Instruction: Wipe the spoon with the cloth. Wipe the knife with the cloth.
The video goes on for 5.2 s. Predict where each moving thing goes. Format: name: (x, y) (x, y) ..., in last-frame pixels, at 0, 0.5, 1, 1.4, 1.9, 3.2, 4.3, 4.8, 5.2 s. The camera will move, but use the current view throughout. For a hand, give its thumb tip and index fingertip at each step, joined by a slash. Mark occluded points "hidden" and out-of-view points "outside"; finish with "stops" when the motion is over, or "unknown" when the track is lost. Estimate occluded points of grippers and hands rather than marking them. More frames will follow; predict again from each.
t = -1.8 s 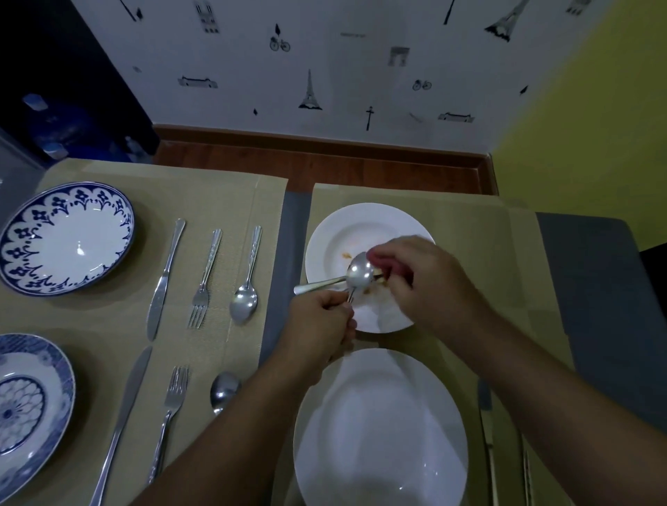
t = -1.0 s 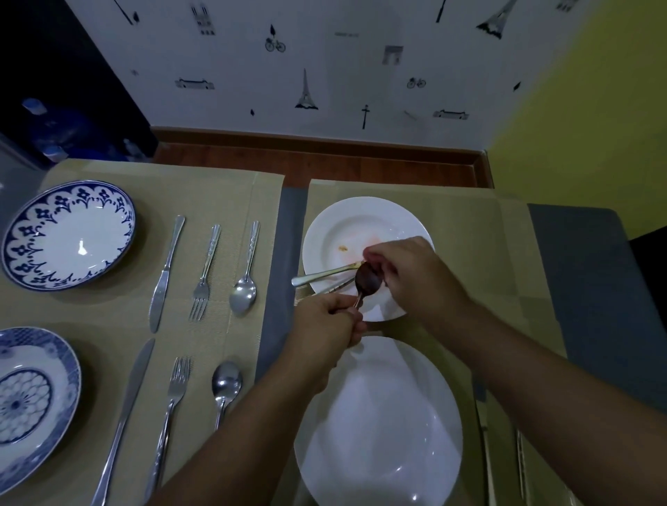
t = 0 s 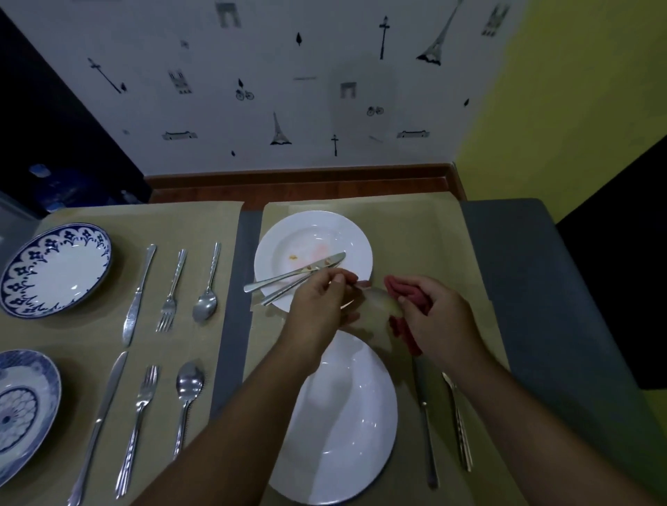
silver spoon: (356, 287) (382, 279) (418, 281) (449, 283) (463, 286) stops
silver table knife: (296, 272) (296, 272) (296, 272) (296, 272) (296, 272) (293, 274) (289, 288) (290, 287) (294, 291)
red cloth: (406, 310) (441, 314) (477, 312) (499, 306) (505, 310) (343, 275) (288, 277) (292, 270) (295, 270)
left hand: (340, 280)/(358, 283) (379, 272)/(388, 260) (420, 285)/(416, 276) (463, 284)/(449, 278) (466, 283)/(455, 277) (279, 267)/(275, 262) (274, 285)/(280, 296) (280, 289)/(286, 284) (280, 292)/(289, 284)
right hand: (401, 298)/(391, 278) (433, 302)/(426, 280) (470, 302)/(463, 281) (493, 296)/(487, 277) (498, 299)/(492, 281) (342, 264)/(329, 254) (291, 284)/(280, 278) (297, 273)/(284, 265) (300, 278)/(289, 267)

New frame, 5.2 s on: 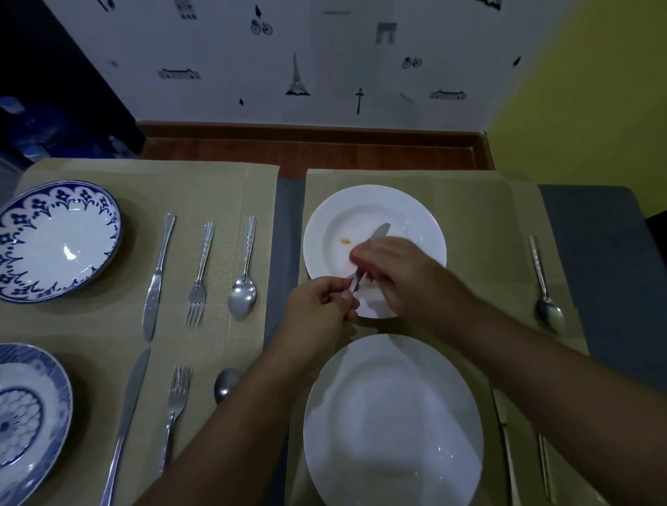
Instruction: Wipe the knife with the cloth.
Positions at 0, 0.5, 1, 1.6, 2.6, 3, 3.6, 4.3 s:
silver table knife: (353, 286) (353, 288) (371, 309) (387, 316) (498, 337) (531, 304) (528, 278) (550, 283)
red cloth: (367, 266) (374, 273) (431, 258) (446, 328) (518, 352) (555, 323) (554, 314) (536, 307)
left hand: (345, 292)/(358, 283) (352, 291)/(364, 290) (372, 311)/(378, 319) (370, 273)/(388, 278) (461, 316)/(462, 305) (496, 286)/(493, 275) (478, 271)/(471, 260) (501, 323)/(494, 275)
right hand: (374, 276)/(358, 261) (386, 281)/(364, 266) (437, 263)/(418, 247) (446, 313)/(426, 289) (515, 341)/(499, 316) (550, 313)/(537, 290) (552, 303)/(538, 278) (534, 306)/(520, 283)

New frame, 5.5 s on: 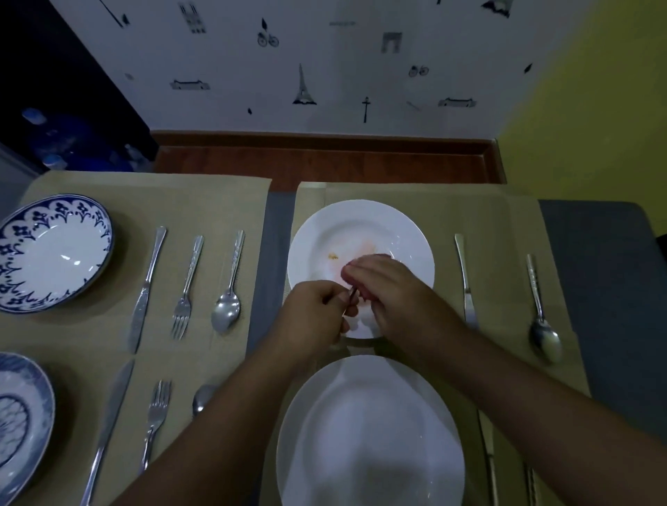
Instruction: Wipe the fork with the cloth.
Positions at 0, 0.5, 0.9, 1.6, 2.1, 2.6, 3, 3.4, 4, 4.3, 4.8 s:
silver fork: (349, 298) (342, 304) (347, 307) (340, 308) (349, 327) (372, 320) (406, 318) (449, 334) (516, 312) (517, 305) (507, 306)
red cloth: (357, 282) (396, 248) (360, 290) (353, 304) (407, 284) (429, 335) (474, 356) (511, 364) (575, 328) (580, 324) (565, 329)
left hand: (341, 293)/(357, 303) (334, 310)/(344, 311) (339, 316)/(351, 313) (340, 313)/(350, 315) (356, 324)/(359, 331) (365, 308)/(375, 304) (405, 326)/(414, 303) (455, 347)/(451, 329) (521, 319)/(510, 310) (520, 312)/(520, 307) (506, 308)/(500, 305)
right hand: (371, 294)/(351, 276) (403, 256)/(389, 231) (379, 301)/(352, 281) (369, 313)/(345, 295) (416, 294)/(396, 267) (434, 346)/(411, 307) (475, 367)/(456, 325) (515, 379)/(494, 336) (582, 341)/(560, 307) (589, 337)/(567, 301) (572, 339)/(552, 304)

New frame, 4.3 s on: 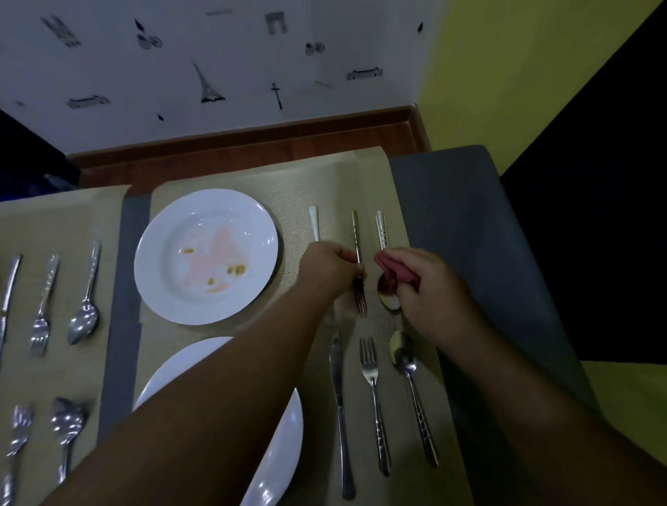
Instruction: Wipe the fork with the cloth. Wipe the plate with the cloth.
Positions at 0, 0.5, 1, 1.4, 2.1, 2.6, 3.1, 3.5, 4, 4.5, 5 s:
silver fork: (359, 263) (353, 265) (339, 263) stops
small white plate: (205, 257) (205, 257) (205, 257) (221, 255) (228, 302) (230, 363) (208, 388) (207, 422) (214, 423) (217, 408) (211, 395)
red cloth: (395, 270) (386, 277) (288, 284) (210, 271) (181, 277) (215, 336) (113, 399) (135, 487) (119, 454) (112, 440) (156, 370)
left hand: (363, 269)/(361, 265) (351, 268)/(349, 266) (215, 283)/(213, 274) (159, 284)/(167, 281) (122, 353)/(140, 337) (106, 425)/(125, 404) (62, 443)/(84, 419) (63, 456)/(89, 435) (74, 459)/(90, 449) (71, 450)/(99, 430) (65, 440)/(72, 425)
right hand: (403, 281)/(382, 251) (392, 285)/(373, 256) (296, 289)/(272, 263) (221, 274)/(199, 263) (183, 309)/(168, 260) (222, 351)/(198, 331) (104, 437)/(92, 365) outside/(100, 473) (119, 476)/(113, 431) (114, 462)/(99, 434) (164, 389)/(143, 359)

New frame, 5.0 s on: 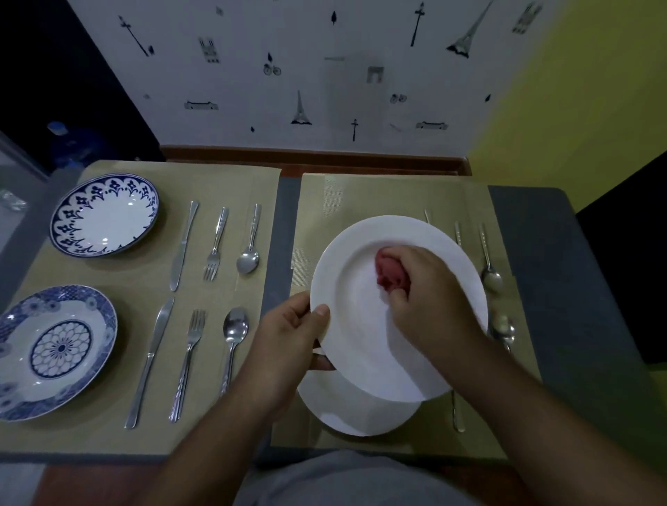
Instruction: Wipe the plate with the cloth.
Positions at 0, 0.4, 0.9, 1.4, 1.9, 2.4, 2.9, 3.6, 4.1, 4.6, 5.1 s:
small white plate: (399, 308) (388, 304) (388, 308) (388, 300) (392, 296) (391, 294) (377, 290) (398, 316) (385, 302) (349, 231) (355, 222)
red cloth: (391, 271) (381, 321) (372, 310) (372, 342) (373, 332) (348, 318) (396, 278) (352, 322) (344, 287) (389, 250) (389, 232)
left hand: (321, 308)/(336, 294) (312, 303)/(326, 291) (318, 309)/(333, 298) (317, 297)/(332, 289) (328, 296)/(340, 286) (320, 298)/(333, 287) (312, 297)/(325, 285) (327, 309)/(345, 307) (315, 304)/(333, 296) (296, 245)/(306, 240) (313, 240)/(316, 235)
right hand: (394, 285)/(381, 263) (394, 326)/(361, 302) (377, 351)/(370, 305) (376, 364)/(361, 358) (370, 353)/(357, 343) (345, 338)/(335, 331) (395, 285)/(387, 280) (353, 335)/(339, 328) (343, 300)/(333, 292) (406, 259)/(377, 246) (399, 233)/(384, 223)

